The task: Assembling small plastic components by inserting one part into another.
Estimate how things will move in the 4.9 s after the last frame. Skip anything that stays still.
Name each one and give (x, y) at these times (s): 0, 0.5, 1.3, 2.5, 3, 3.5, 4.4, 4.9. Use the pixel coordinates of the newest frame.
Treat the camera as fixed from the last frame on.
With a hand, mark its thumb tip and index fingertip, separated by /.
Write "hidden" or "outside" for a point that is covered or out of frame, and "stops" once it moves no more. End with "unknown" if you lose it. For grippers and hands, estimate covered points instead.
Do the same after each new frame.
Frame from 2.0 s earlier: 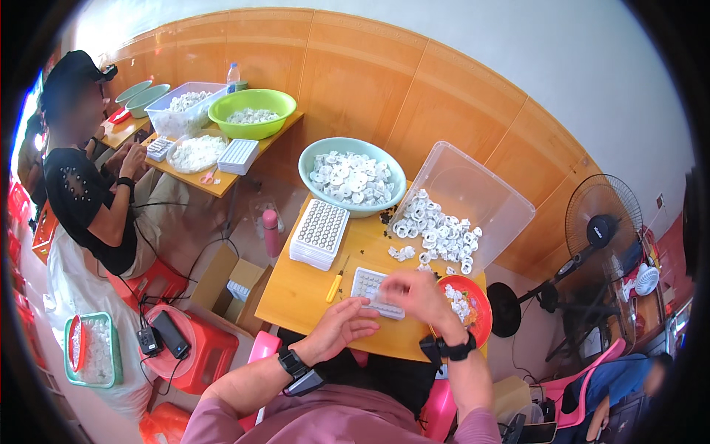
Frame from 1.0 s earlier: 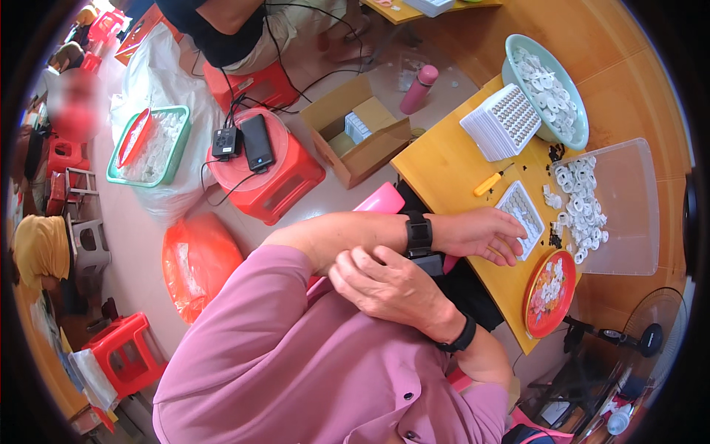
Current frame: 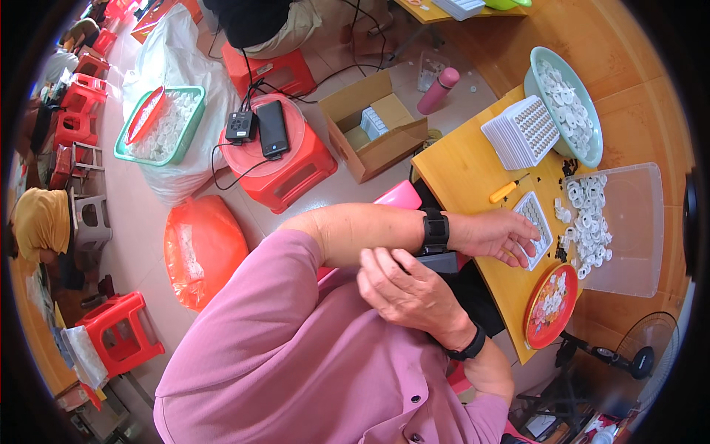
left hand: (536, 235)/(536, 241) (521, 253)/(522, 260) (510, 246)/(512, 252) (515, 232)/(521, 231) (511, 235)/(517, 232) (512, 230)/(518, 227) (511, 237)/(519, 230) (513, 233)/(521, 232)
right hand: (378, 283)/(372, 270) (369, 281)/(367, 265) (553, 207)/(557, 205) (521, 255)/(531, 248) (515, 258)/(521, 253) (528, 247)/(539, 232) (533, 248)/(536, 242) (531, 252)/(535, 251)

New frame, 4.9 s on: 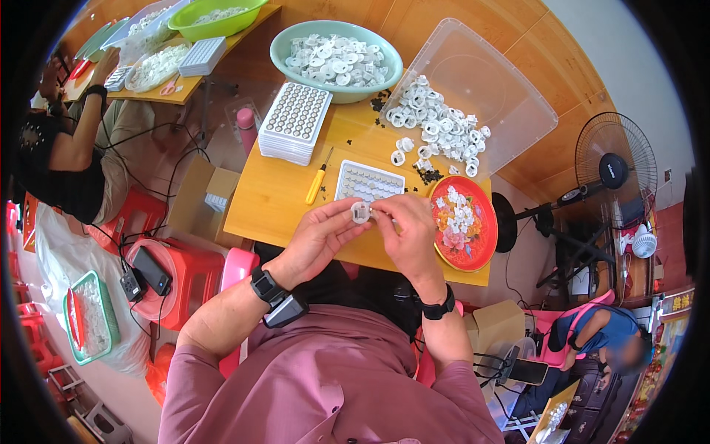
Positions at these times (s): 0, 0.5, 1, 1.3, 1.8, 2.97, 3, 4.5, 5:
small white plastic cover: hidden hidden hidden hidden hidden hidden hidden (431, 193) (366, 222)
right hand: (378, 211)/(380, 207) (369, 218)/(371, 215) (371, 220)/(373, 217) (373, 220)/(373, 217) (381, 198)/(383, 193) (369, 217)/(371, 215) (368, 217)/(371, 214) (437, 198)/(436, 192) (377, 225)/(377, 219)

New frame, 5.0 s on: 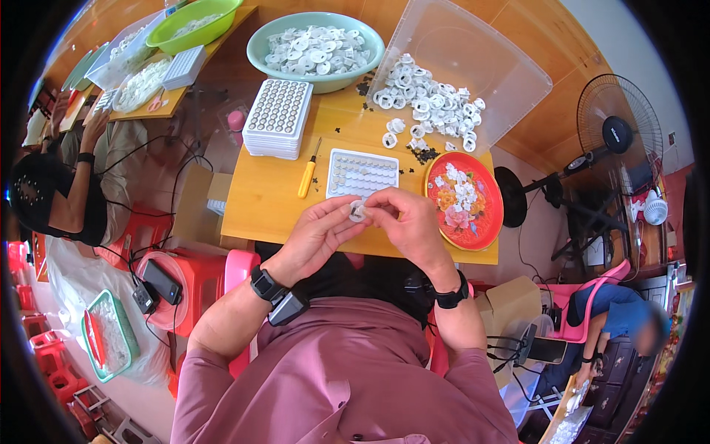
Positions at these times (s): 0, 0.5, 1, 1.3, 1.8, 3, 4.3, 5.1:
white round plastic housing: (389, 140) (389, 140) (389, 140) (389, 140) (389, 140) (389, 140) (388, 139) (363, 204)
right hand: (372, 211)/(371, 205) (367, 211)/(368, 205) (363, 212)/(362, 203) (363, 215)/(361, 207) (366, 213)/(365, 204) (362, 214)/(364, 202) (391, 118)/(389, 116) (369, 201)/(372, 196)

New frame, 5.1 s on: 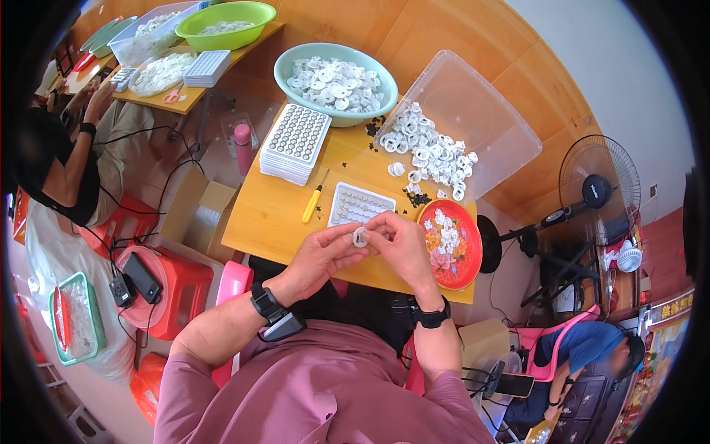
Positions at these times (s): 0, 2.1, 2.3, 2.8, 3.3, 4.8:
right hand: (365, 234)/(368, 229) (364, 236)/(364, 235) (363, 237)/(364, 236) (364, 237)/(365, 236) (384, 219)/(383, 215) (360, 238)/(361, 235)

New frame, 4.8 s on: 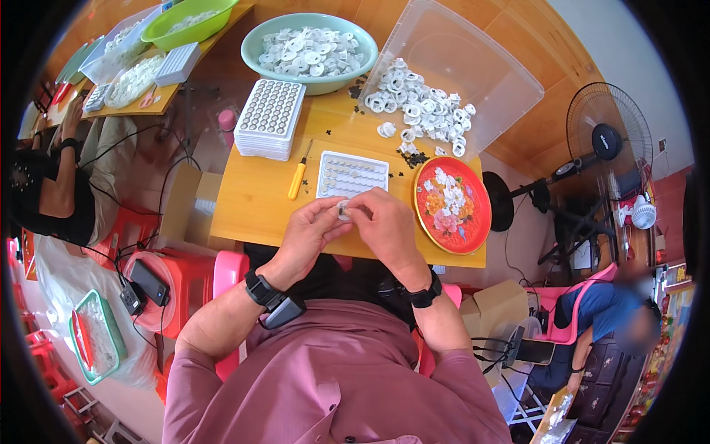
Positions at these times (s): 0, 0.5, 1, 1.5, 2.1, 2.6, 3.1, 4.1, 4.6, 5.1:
left hand: (336, 207)/(348, 202) (332, 207)/(343, 202) (340, 218)/(342, 213) (324, 203)/(338, 197) (324, 196)/(338, 189) (332, 203)/(347, 198) (334, 203)/(348, 198) (341, 211)/(341, 211) (334, 205)/(345, 198) (339, 210)/(351, 202)
right hand: (354, 208)/(354, 206) (348, 206)/(352, 203) (446, 205)/(447, 205) (433, 198)/(435, 199) (355, 210)/(359, 202) (360, 208)/(358, 199) (359, 209)/(355, 203) (349, 214)/(349, 210) (354, 209)/(355, 197) (355, 218)/(351, 205)

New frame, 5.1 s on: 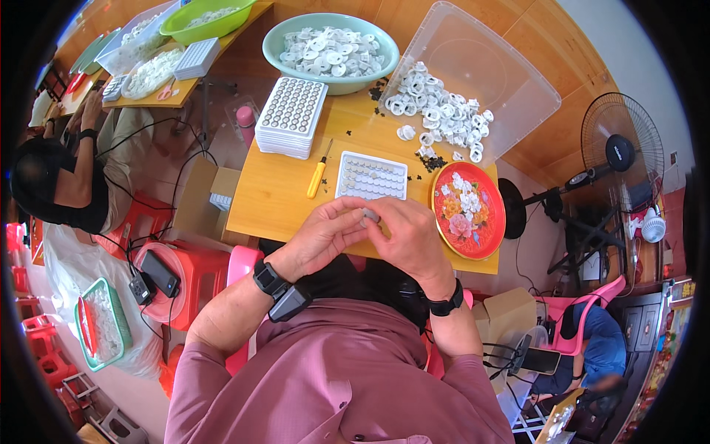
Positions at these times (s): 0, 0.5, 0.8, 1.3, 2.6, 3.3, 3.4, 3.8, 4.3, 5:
white round plastic housing: (371, 215) (364, 207) (357, 195) (365, 212) hidden hidden hidden hidden hidden hidden
white round plastic housing: (408, 132) (408, 132) (408, 132) (408, 132) (411, 130) (380, 205) (382, 209) (375, 212) (370, 210) (363, 205)
left hand: (357, 211)/(369, 203) (353, 209)/(357, 195) (355, 203)/(355, 186) (350, 206)/(356, 196) (357, 208)/(364, 210) (361, 209)/(366, 203) (363, 213)/(368, 206) (364, 213)/(374, 201) (358, 207)/(369, 199) (348, 201)/(363, 195)
right hand: (373, 220)/(370, 206) (368, 218)/(368, 205) (363, 216)/(367, 203) (370, 218)/(372, 205) (413, 136)/(411, 125) (382, 206)/(378, 198) (384, 208)/(383, 202) (379, 210)/(379, 209) (396, 170)/(393, 166) (396, 188)/(395, 185)

